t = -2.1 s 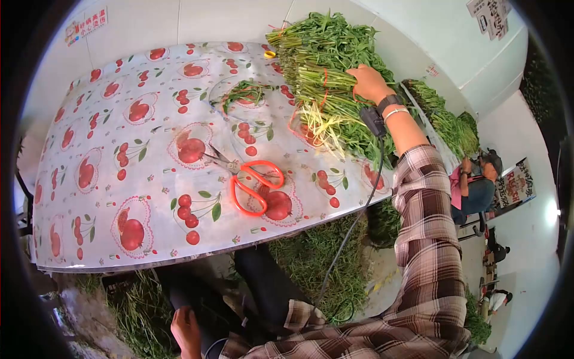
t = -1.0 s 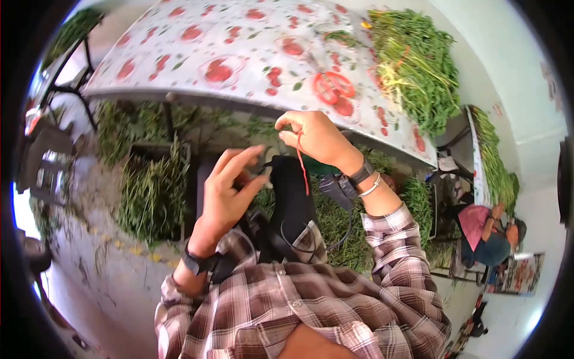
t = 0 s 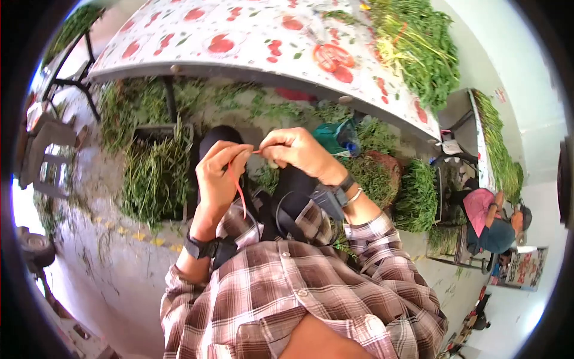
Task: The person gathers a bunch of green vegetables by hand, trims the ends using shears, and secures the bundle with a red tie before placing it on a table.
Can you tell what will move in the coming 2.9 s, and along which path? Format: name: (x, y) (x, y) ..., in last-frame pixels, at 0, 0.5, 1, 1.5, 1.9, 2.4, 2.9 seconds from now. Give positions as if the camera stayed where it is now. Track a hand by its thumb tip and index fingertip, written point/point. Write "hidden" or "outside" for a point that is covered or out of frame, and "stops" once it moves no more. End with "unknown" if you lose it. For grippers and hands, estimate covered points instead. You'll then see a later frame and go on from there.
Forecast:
red tie: (238, 182) (231, 138) (209, 195) (209, 163) (211, 137) (195, 152) (193, 148)
left hand: (247, 153)/(249, 147) (178, 164)/(181, 166) (146, 195)/(149, 194) (160, 196)/(163, 195) (155, 207)/(157, 205) (138, 180)/(137, 178) (153, 169)/(151, 169)
right hand: (266, 153)/(262, 154) (266, 135)/(264, 137) (230, 179)/(227, 178) (248, 147)/(249, 148) (214, 150)/(215, 148) (203, 149)/(202, 147) (205, 146)/(202, 142)

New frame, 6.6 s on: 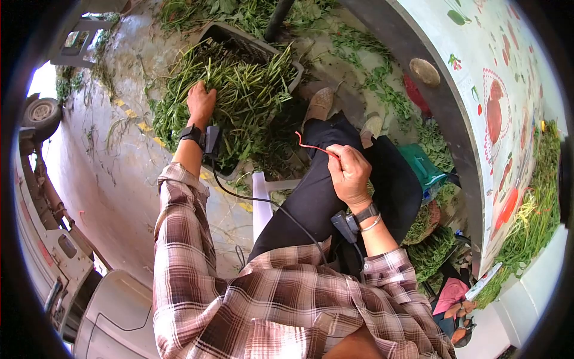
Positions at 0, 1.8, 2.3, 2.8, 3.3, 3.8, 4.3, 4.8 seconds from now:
red tie: (314, 147) hidden (317, 145) (321, 147) (324, 146) (324, 150) (328, 148) (322, 147)
bunch of green vegetable stalks: (206, 79) (192, 81) (164, 108) (203, 98) (230, 107) (207, 117) (222, 101) (230, 93)
left hand: (213, 88)/(203, 80) (201, 88)/(197, 86) (174, 108)/(172, 105) (213, 105)/(205, 97) (237, 120)/(226, 115) (216, 130)/(214, 123) (231, 111)/(220, 105) (237, 104)/(222, 103)

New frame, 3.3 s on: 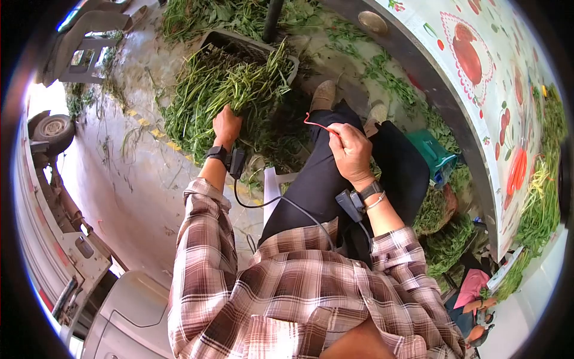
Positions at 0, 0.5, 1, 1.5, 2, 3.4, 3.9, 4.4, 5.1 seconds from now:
red tie: (318, 125) (319, 128) (323, 127) (317, 126) (321, 127) (299, 189) hidden hidden hidden
bunch of green vegetable stalks: (234, 104) (213, 113) (226, 99) (233, 91) (208, 101) (269, 183) (299, 195) (306, 194) (310, 197)
left hand: (242, 116)/(231, 112) (222, 124)/(219, 118) (235, 107)/(225, 103) (241, 101)/(227, 101) (216, 106)/(211, 99) (284, 177)/(282, 159) (317, 186)/(316, 162) (326, 191)/(327, 170) (334, 191)/(333, 169)
right hand: (334, 133)/(334, 129) (334, 134)/(333, 131) (338, 134)/(339, 130) (336, 133)/(337, 130) (336, 133)/(335, 130) (310, 196)/(307, 189) (311, 196)/(317, 188) (325, 189)/(326, 181) (340, 182)/(341, 180)

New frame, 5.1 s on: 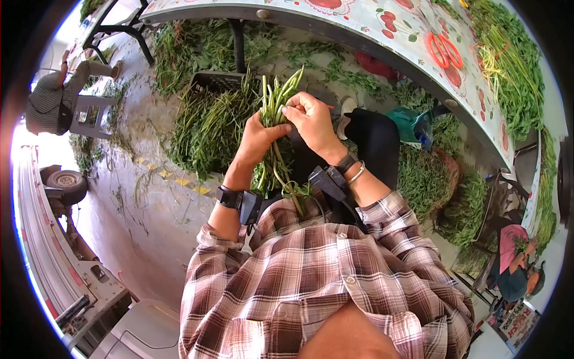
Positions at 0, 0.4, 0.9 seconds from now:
red tie: hidden (328, 107) (342, 91)
left hand: (290, 127)/(285, 114) (272, 115)/(271, 109) (277, 121)/(277, 116)
right hand: (285, 110)/(288, 110) (291, 112)/(295, 118) (314, 89)/(302, 92)

